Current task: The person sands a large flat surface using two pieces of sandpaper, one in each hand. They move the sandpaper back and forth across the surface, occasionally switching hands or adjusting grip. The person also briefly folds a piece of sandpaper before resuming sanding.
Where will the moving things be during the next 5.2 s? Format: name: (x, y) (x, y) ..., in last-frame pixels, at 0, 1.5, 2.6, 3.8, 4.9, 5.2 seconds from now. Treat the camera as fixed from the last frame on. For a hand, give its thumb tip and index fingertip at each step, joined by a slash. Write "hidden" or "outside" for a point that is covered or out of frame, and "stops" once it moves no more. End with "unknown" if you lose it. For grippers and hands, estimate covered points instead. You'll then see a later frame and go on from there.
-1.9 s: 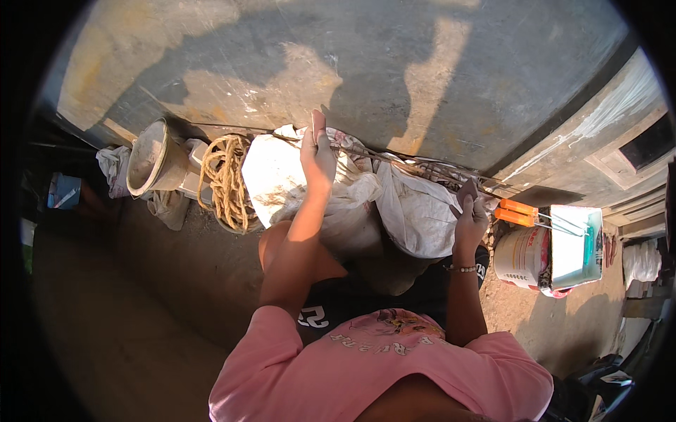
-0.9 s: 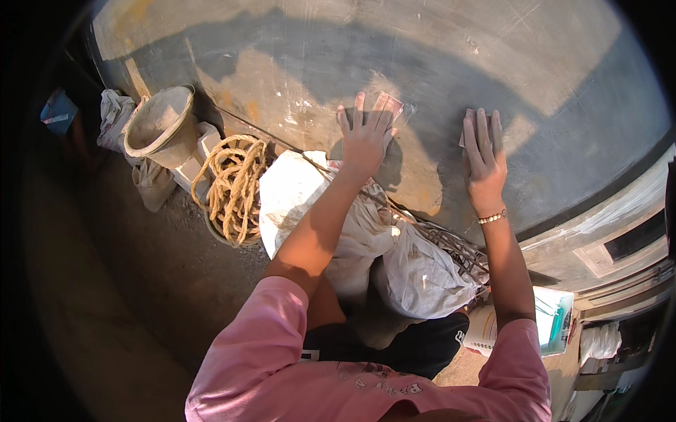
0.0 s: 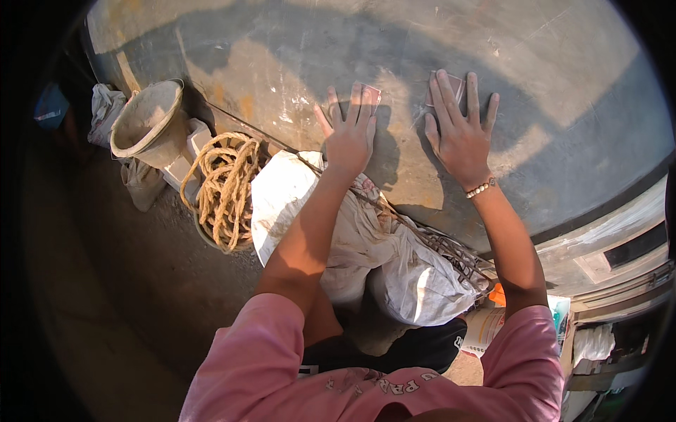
reddish sandpaper piece: (367, 101) (364, 101) (441, 129) (438, 141) (415, 135) (403, 85)
reddish sandpaper piece: (445, 91) (415, 129) (551, 91) (533, 104) stops
left hand: (371, 119)/(366, 91) (372, 120)/(366, 91) (426, 151)/(438, 120) (435, 170)/(442, 129) (427, 160)/(424, 116) (420, 136)/(412, 95)
right hand: (424, 133)/(422, 101) (408, 145)/(414, 110) (513, 104)/(546, 83) (504, 121)/(530, 93) stops

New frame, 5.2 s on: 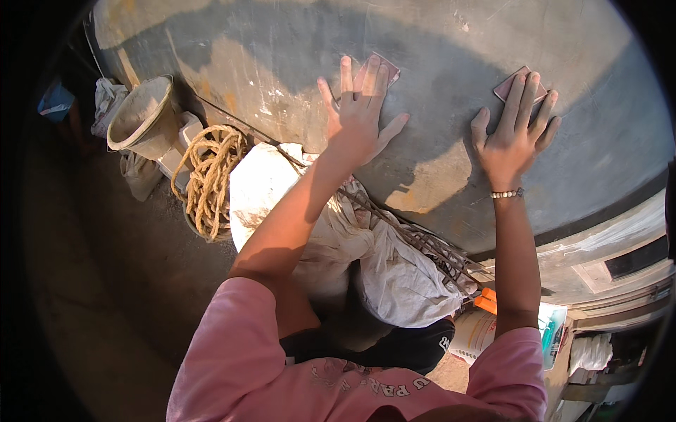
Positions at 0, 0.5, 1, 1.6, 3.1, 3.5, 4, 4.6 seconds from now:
reddish sandpaper piece: (378, 73) (398, 116) (394, 118) (393, 120) (384, 102) (374, 93) (368, 94) (360, 92)
reddish sandpaper piece: (519, 88) (438, 154) (440, 165) (498, 138) (394, 177) (414, 181) (481, 182) (521, 220)
left hand: (399, 127)/(387, 83) (400, 148)/(404, 113) (396, 147)/(401, 114) (393, 145)/(401, 115) (370, 124)/(391, 98) (373, 119)/(372, 79) (370, 116)/(369, 78) (368, 114)/(365, 73)
right hand: (487, 110)/(514, 78) (438, 169)/(434, 142) (447, 177)/(444, 147) (455, 175)/(462, 147) (405, 188)/(399, 160) (421, 193)/(418, 171) (465, 200)/(475, 183) (486, 195)/(514, 214)

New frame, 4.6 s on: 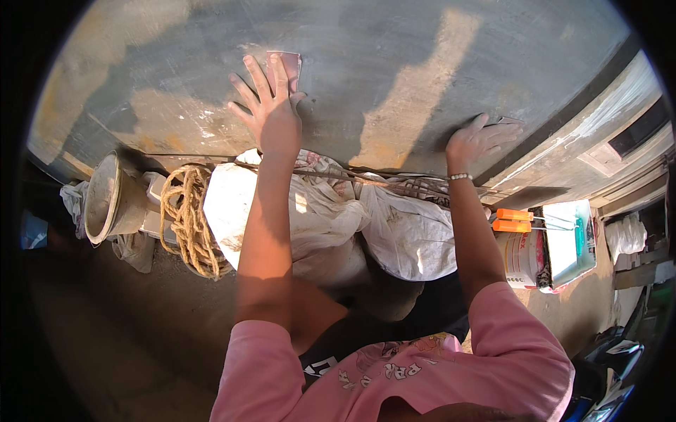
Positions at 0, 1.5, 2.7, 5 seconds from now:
reddish sandpaper piece: (282, 72) (281, 72) (278, 75) (412, 77)
reddish sandpaper piece: (506, 128) (480, 137) (541, 109) hidden
left hand: (302, 89)/(277, 52) (297, 88)/(274, 53) (299, 92)/(272, 57) (453, 92)/(395, 66)
right hand: (460, 116)/(497, 124) (471, 119)/(488, 142) (481, 93)/(522, 92) unknown

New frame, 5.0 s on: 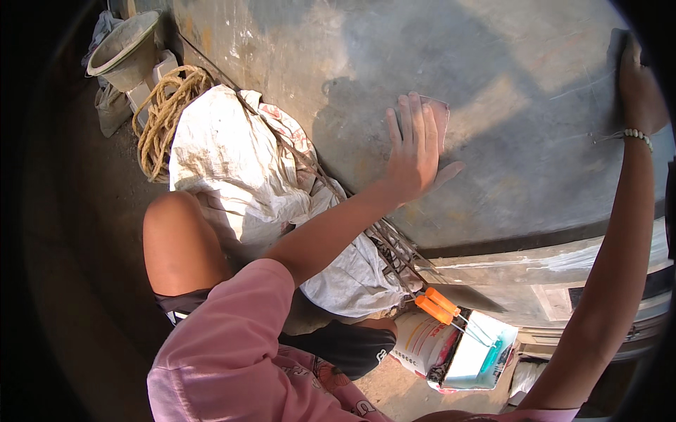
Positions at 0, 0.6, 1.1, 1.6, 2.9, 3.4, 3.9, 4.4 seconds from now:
reddish sandpaper piece: (432, 122) (332, 49) (298, 60) (275, 33) (260, 38) (299, 71) (304, 73) (270, 42)
reddish sandpaper piece: hidden hidden hidden hidden hidden hidden (473, 55) (430, 58)
left hand: (458, 159)/(425, 103) (376, 68)/(322, 40) (329, 47)/(283, 57) (319, 38)/(269, 28) (319, 58)/(268, 53) (334, 86)/(290, 60) (336, 89)/(294, 62) (319, 62)/(276, 46)

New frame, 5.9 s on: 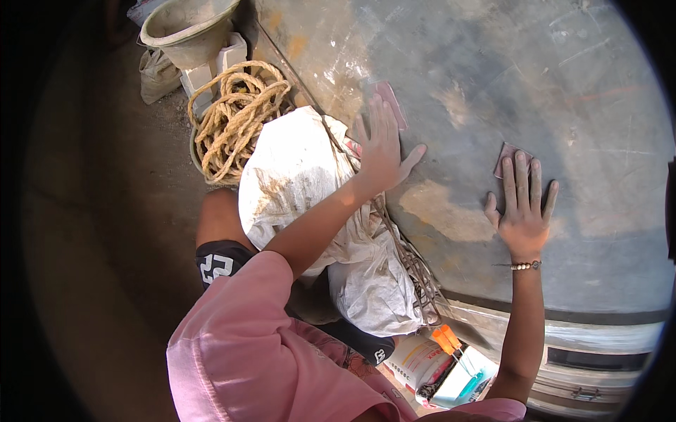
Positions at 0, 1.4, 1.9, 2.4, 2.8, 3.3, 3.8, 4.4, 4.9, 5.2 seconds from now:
reddish sandpaper piece: (390, 108) (369, 116) (386, 140) (376, 64) (435, 73) (374, 103) (355, 86) (517, 109) (529, 164) (621, 128)
reddish sandpaper piece: (512, 162) (512, 161) (512, 160) (509, 159) (509, 160) (510, 161) (510, 159) (534, 163) (621, 246) (621, 249)
left hand: (421, 142)/(388, 100) (409, 139)/(367, 109) (418, 156)/(383, 124) (436, 116)/(381, 84) (438, 142)/(412, 94) (417, 132)/(378, 94) (393, 105)/(356, 91) (488, 155)/(505, 95) (493, 206)/(530, 157) (576, 192)/(614, 144)
right hand: (496, 190)/(506, 157) (494, 189)/(506, 157) (494, 188)/(505, 157) (494, 187)/(503, 155) (495, 187)/(504, 155) (495, 186)/(504, 155) (495, 186)/(503, 155) (509, 184)/(534, 156) (593, 235)/(622, 245) (598, 240)/(626, 250)

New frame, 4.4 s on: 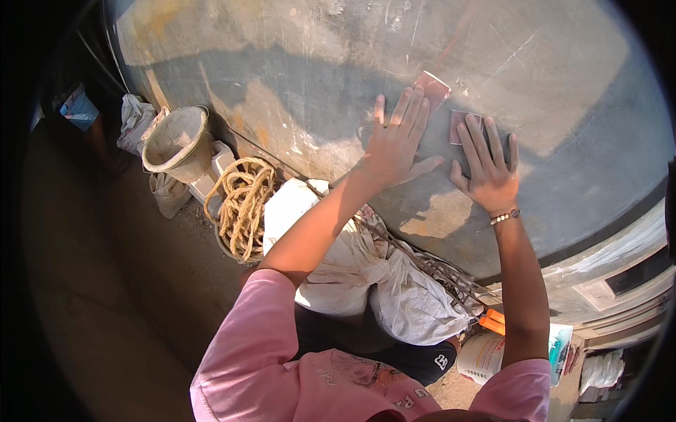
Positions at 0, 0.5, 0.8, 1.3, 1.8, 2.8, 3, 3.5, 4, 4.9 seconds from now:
reddish sandpaper piece: (428, 96) (467, 131) (512, 39) (537, 142) (585, 27) (392, 269) (387, 280) (400, 293) (397, 298) (614, 69)
reddish sandpaper piece: (466, 128) (601, 137) (601, 139) (597, 137) (598, 141) (465, 265) (416, 296) (402, 312) (399, 296) (618, 252)
left hand: (430, 146)/(409, 93) (461, 183)/(461, 126) (520, 124)/(514, 58) (520, 195)/(540, 134) (577, 57)/(584, 30) (377, 280)/(388, 268) (378, 292)/(382, 276) (392, 306)/(395, 297) (391, 307)/(394, 297) (579, 74)/(618, 60)
right hand: (458, 158)/(460, 123) (567, 149)/(600, 136) (571, 149)/(605, 136) (567, 150)/(599, 132) (571, 154)/(601, 138) (478, 276)/(468, 264) (431, 300)/(422, 290) (402, 306)/(403, 307) (393, 311)/(409, 294) (614, 245)/(630, 240)

